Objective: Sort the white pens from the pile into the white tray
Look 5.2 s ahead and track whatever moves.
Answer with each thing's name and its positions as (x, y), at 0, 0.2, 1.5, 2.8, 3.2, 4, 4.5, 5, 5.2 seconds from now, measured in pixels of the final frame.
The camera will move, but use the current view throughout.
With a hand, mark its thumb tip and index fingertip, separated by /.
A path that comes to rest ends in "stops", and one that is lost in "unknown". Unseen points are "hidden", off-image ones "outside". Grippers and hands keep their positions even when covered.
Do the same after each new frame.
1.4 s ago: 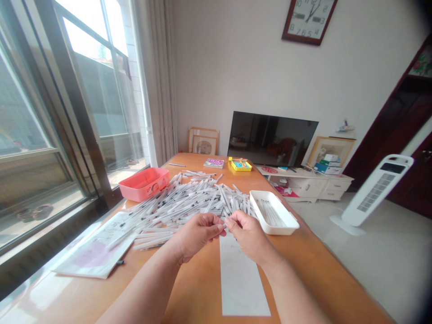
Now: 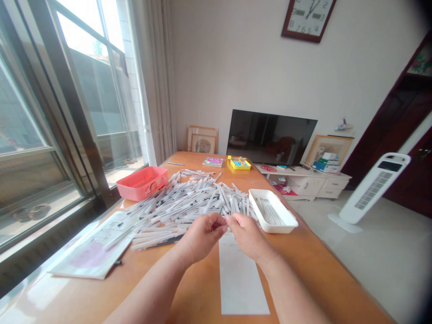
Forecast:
white pen: (226, 224) (231, 222) (238, 223) (231, 218) (232, 218) (228, 214) (216, 212) (215, 213) (214, 215)
left hand: (228, 228)/(227, 231) (224, 225)/(223, 238) (226, 228)/(224, 240) (205, 211)/(205, 210) (200, 231)/(204, 228) (206, 211)/(206, 204) (199, 203)/(195, 205) (203, 205)/(198, 210) (204, 206)/(203, 207)
right hand: (228, 217)/(239, 230) (233, 215)/(243, 228) (237, 212)/(246, 225) (249, 204)/(250, 219) (251, 204)/(253, 219) (248, 204)/(246, 209) (234, 212)/(235, 216) (233, 213)/(233, 217) (228, 219)/(229, 222)

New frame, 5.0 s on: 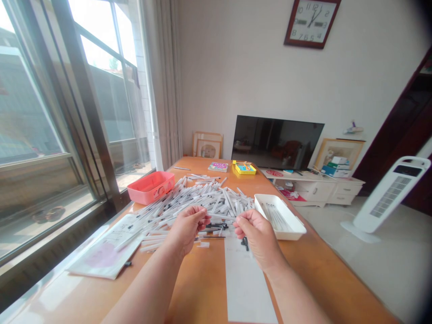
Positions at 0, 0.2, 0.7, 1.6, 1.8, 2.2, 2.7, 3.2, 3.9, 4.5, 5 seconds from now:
white pen: (221, 217) (220, 219) (218, 219) (219, 218) (220, 218) (218, 218) (215, 216) (214, 217) (216, 214) (210, 217) (209, 223)
left hand: (209, 209)/(205, 213) (211, 209)/(210, 211) (213, 207)/(214, 214) (214, 207)/(216, 215) (213, 207)/(216, 214) (211, 205)/(215, 212) (207, 205)/(211, 201) (209, 206)/(211, 204) (210, 204)/(211, 201) (203, 203)/(217, 207) (202, 205)/(207, 223)
right hand: (239, 217)/(240, 221) (234, 223)/(235, 226) (229, 226)/(226, 227) (230, 227)/(228, 227) (231, 224)/(228, 226) (228, 226)/(227, 228) (228, 221)/(220, 225) (220, 227)/(215, 221) (225, 222)/(219, 222) (220, 228)/(213, 224) (216, 233)/(209, 223)

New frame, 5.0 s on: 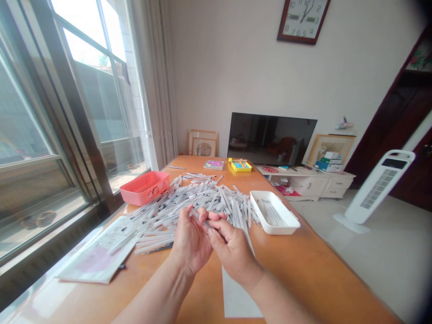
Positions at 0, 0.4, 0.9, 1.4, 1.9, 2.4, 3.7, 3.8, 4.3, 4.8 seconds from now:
white pen: (204, 222) (213, 214) (234, 207) (275, 191) hidden hidden hidden hidden hidden hidden
left hand: (196, 205)/(201, 223) (199, 203)/(203, 206) (218, 215)/(218, 216) (213, 211)/(213, 213) (198, 206)/(197, 207) (196, 205)/(196, 207) (211, 220)/(215, 215) (213, 223)/(218, 217) (209, 223)/(212, 218) (196, 212)/(202, 208)
right hand: (210, 232)/(203, 223) (229, 216)/(224, 216) (229, 213)/(227, 215) (272, 201)/(275, 197) (269, 215)/(269, 215) (270, 209)/(268, 209) (225, 224)/(218, 221) (227, 221)/(219, 217) (244, 207)/(240, 201) (256, 201)/(253, 198)

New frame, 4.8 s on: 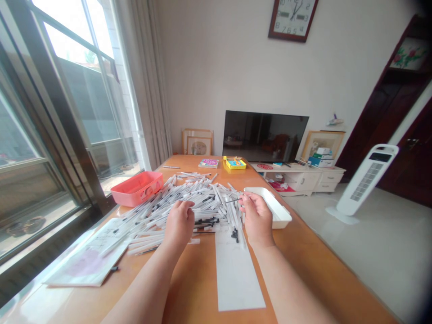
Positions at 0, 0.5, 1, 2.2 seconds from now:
black ink refill: (236, 200) (238, 225) (230, 249) (235, 209)
translucent white pen barrel: (191, 209) (195, 211) (195, 213) (206, 235)
left hand: (189, 210)/(195, 206) (201, 209)/(199, 206) (198, 203)/(196, 205) (215, 226)/(218, 229)
right hand: (247, 197)/(245, 195) (239, 202)/(235, 203) (217, 226)/(217, 228) (252, 197)/(250, 195)

